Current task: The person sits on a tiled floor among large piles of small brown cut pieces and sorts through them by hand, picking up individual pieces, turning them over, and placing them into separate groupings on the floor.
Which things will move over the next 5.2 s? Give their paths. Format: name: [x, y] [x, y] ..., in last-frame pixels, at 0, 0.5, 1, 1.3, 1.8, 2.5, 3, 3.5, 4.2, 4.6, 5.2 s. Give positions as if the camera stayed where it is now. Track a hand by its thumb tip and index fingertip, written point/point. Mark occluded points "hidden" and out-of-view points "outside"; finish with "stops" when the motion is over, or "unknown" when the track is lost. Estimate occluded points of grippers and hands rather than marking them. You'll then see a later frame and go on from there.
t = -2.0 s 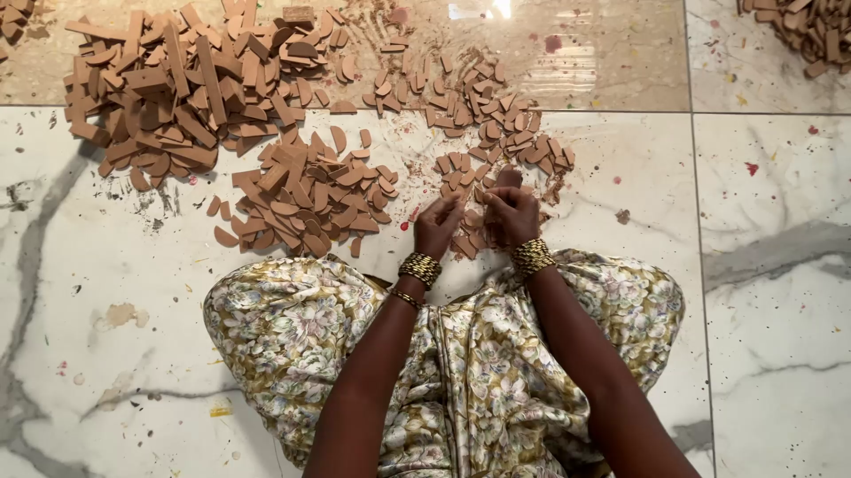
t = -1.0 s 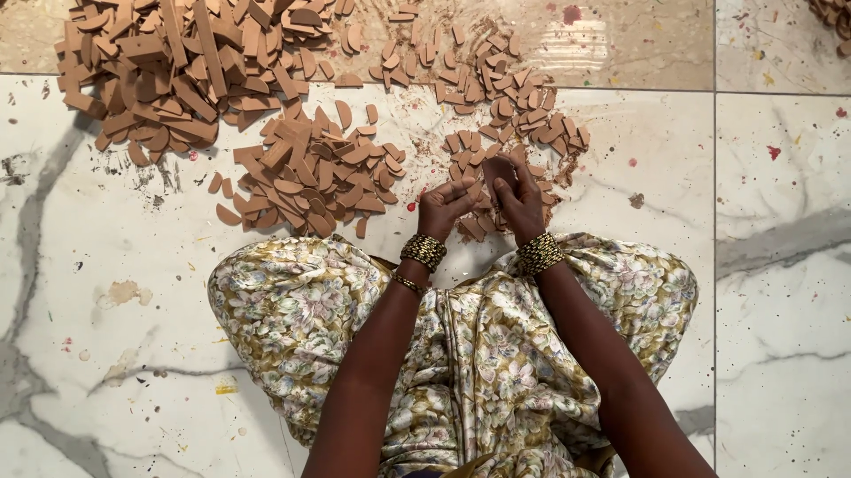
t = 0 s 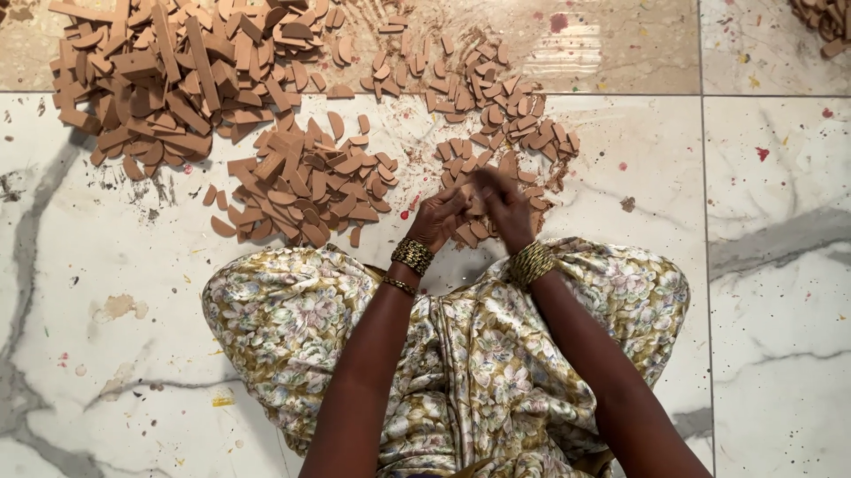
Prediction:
dark brown sandpaper piece: [489, 179] [487, 180] [494, 181] [490, 184] [503, 179] [498, 183] [486, 191] [511, 180] [483, 187] [486, 180] [490, 182]
small brown cut piece: [471, 195] [470, 195] [481, 197] [478, 200] [474, 200] [479, 197] [471, 197] [451, 176] hidden hidden hidden
left hand: [462, 192]/[473, 189] [467, 190]/[474, 195] [476, 194]/[479, 191] [479, 198]/[480, 183] [462, 187]/[478, 183] [474, 202]/[479, 183] [471, 197]/[478, 176] [446, 179]/[452, 169] [456, 184]/[462, 186] [463, 194]/[477, 189] [466, 193]/[477, 181]
right hand: [487, 187]/[485, 167] [485, 191]/[479, 174] [496, 186]/[493, 175] [484, 187]/[490, 171] [501, 181]/[499, 175] [490, 188]/[492, 175] [481, 200]/[481, 184] [508, 186]/[510, 171] [476, 203]/[480, 194] [481, 193]/[482, 187] [490, 187]/[492, 171]

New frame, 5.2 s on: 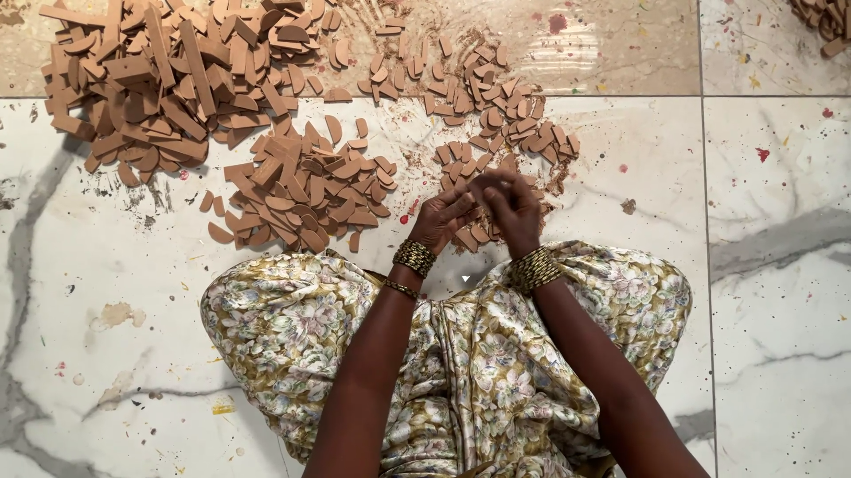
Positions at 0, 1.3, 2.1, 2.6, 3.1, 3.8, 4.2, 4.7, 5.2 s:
small brown cut piece: hidden hidden hidden hidden hidden [478, 198] [478, 199] [479, 195] [460, 195]
left hand: [465, 195]/[476, 183] [464, 203]/[470, 184] [425, 173]/[422, 159] [470, 208]/[464, 192] [469, 214]/[461, 203] [472, 198]/[480, 194] [475, 197]/[475, 194] [473, 198]/[474, 181] [460, 186]/[470, 180]
right hand: [490, 190]/[492, 173] [493, 190]/[489, 181] [510, 187]/[509, 178] [499, 184]/[502, 180] [501, 183]/[504, 176] [489, 190]/[489, 178] [485, 191]/[483, 177] [490, 186]/[488, 171] [480, 199]/[473, 186]

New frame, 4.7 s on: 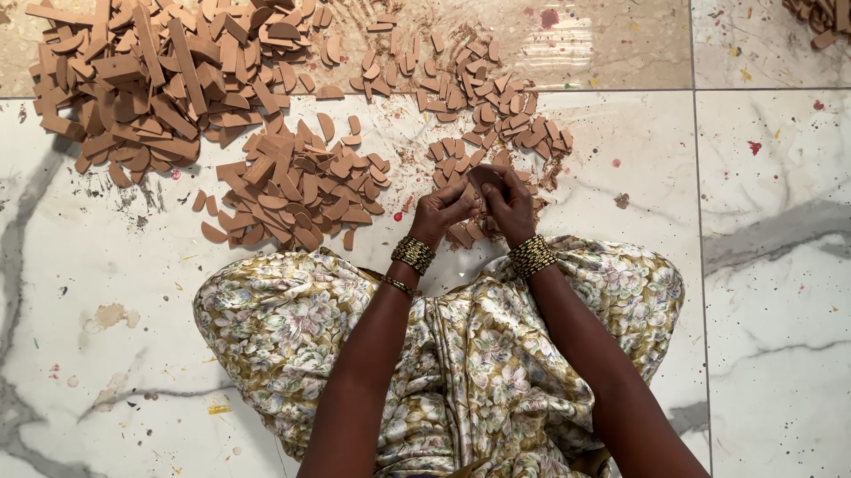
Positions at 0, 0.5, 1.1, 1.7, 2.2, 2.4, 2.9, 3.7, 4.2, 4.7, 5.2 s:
dark brown sandpaper piece: [487, 178] [474, 192] [487, 181] [474, 189] [488, 183] [478, 194] [497, 179] [486, 182] stops
small brown cut piece: [473, 191] [455, 192] [472, 192] [465, 189] [461, 181] [454, 181] hidden hidden hidden hidden hidden
left hand: [468, 194]/[469, 178] [454, 183]/[465, 177] [466, 190]/[470, 183] [462, 190]/[468, 179] [465, 194]/[458, 165] [461, 189]/[457, 163] [418, 169]/[418, 166] [467, 194]/[464, 186] [469, 190]/[478, 187] stops
right hand: [484, 182]/[482, 168] [475, 195]/[468, 182] [488, 188]/[487, 176] [482, 192]/[471, 181] [491, 185]/[488, 181] [479, 194]/[475, 189] [497, 175]/[497, 172] [486, 184]/[484, 172] [487, 187]/[484, 175] [487, 184]/[485, 177] [483, 182]/[481, 169]

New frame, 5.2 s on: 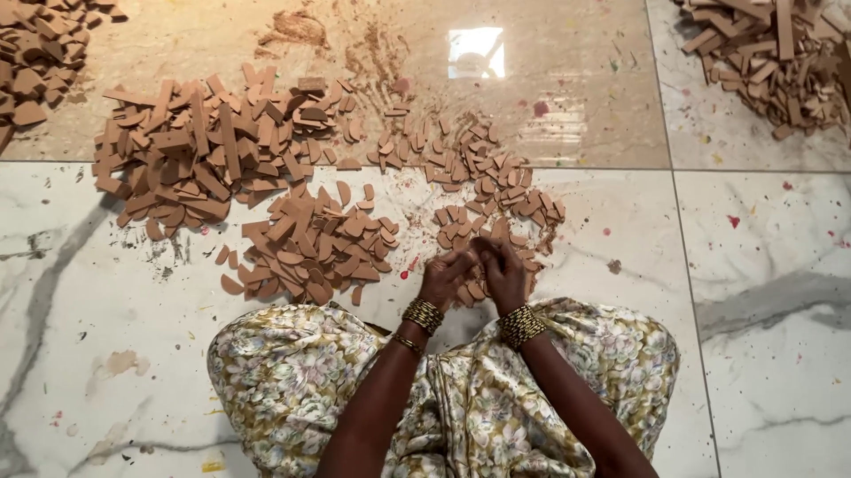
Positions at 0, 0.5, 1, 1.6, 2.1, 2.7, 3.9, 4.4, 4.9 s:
dark brown sandpaper piece: [485, 248] [489, 246] [503, 239] [477, 235] [488, 241] [474, 250] [479, 243] [482, 243] [493, 242]
small brown cut piece: [472, 255] [474, 253] [454, 250] hidden hidden hidden hidden hidden hidden
left hand: [470, 254]/[477, 246] [468, 251]/[473, 245] [455, 253]/[457, 245] [429, 239]/[433, 233] [463, 243]/[470, 238] [454, 238]/[463, 255] [427, 239]/[463, 238] [445, 237]/[470, 238] [453, 240]/[467, 238]
right hand: [484, 245]/[483, 234] [492, 251]/[490, 242] [505, 244]/[505, 223] [455, 247]/[473, 244] [475, 250]/[485, 250] [480, 247]/[481, 236] [473, 244]/[473, 232] [482, 245]/[479, 237] [482, 244]/[493, 234]

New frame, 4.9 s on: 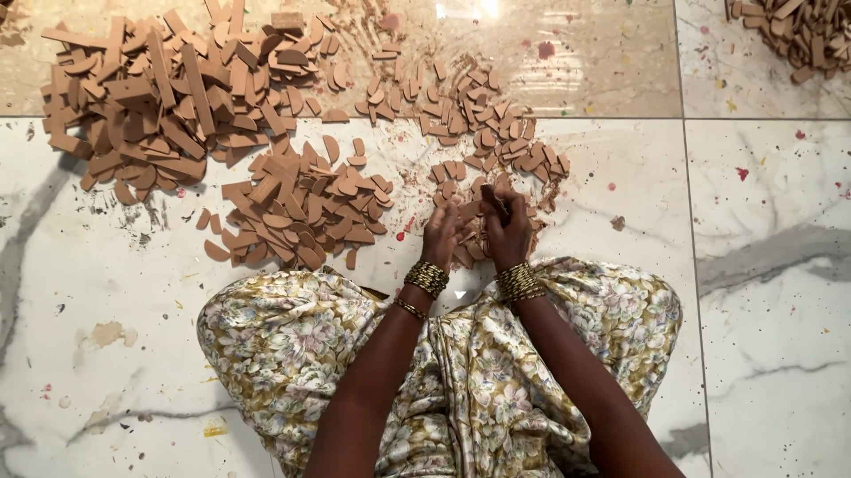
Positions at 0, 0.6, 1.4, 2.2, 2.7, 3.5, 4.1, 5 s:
dark brown sandpaper piece: [492, 199] [450, 221] [482, 184] [482, 163] [481, 160] [486, 205] stops
left hand: [450, 197]/[464, 195] [409, 204]/[457, 192] [443, 203]/[463, 200] [449, 202]/[465, 202] [435, 198]/[453, 202] [450, 206]/[459, 196] [456, 205]/[473, 202] [460, 212]/[473, 208]
right hand: [480, 201]/[492, 191] [453, 221]/[456, 212] [482, 185]/[481, 177] [466, 166]/[474, 158] [466, 168]/[472, 171] [489, 209]/[495, 187] [478, 211]/[474, 200] [481, 210]/[480, 202]

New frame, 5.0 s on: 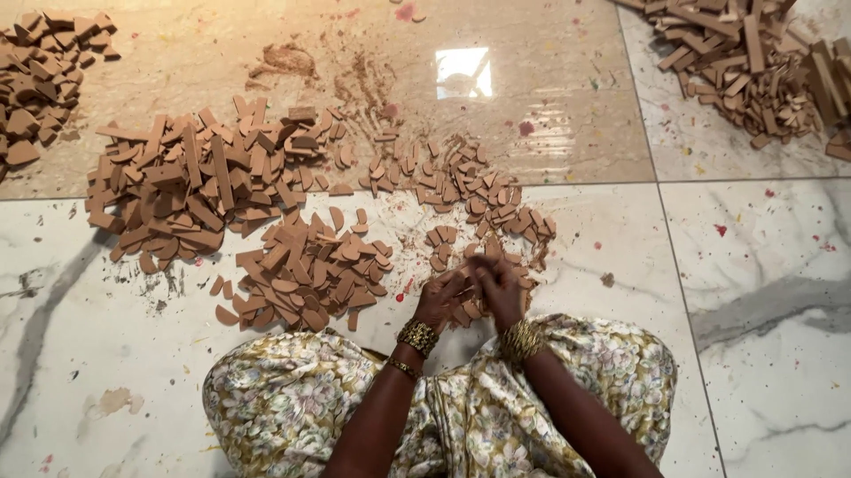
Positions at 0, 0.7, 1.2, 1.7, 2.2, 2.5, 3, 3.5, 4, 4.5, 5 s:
dark brown sandpaper piece: [480, 266] [471, 269] [471, 271] [478, 265] [473, 268] [471, 270] [485, 270] [443, 248] [459, 296] [445, 232] [492, 277]
left hand: [458, 273]/[471, 269] [454, 265]/[468, 261] [455, 268]/[469, 261] [463, 272]/[462, 263] [467, 269]/[474, 261] [461, 271]/[470, 258] [473, 282]/[475, 273] [446, 265]/[460, 267] [413, 250]/[425, 247] [423, 251]/[437, 250] [472, 274]/[472, 267]
right hand: [478, 270]/[477, 263] [471, 269]/[472, 259] [472, 267]/[471, 256] [476, 268]/[475, 259] [477, 267]/[475, 259] [478, 269]/[477, 259] [483, 274]/[486, 267] [450, 251]/[450, 239] [454, 293]/[453, 298] [438, 222]/[442, 219] [480, 279]/[487, 269]

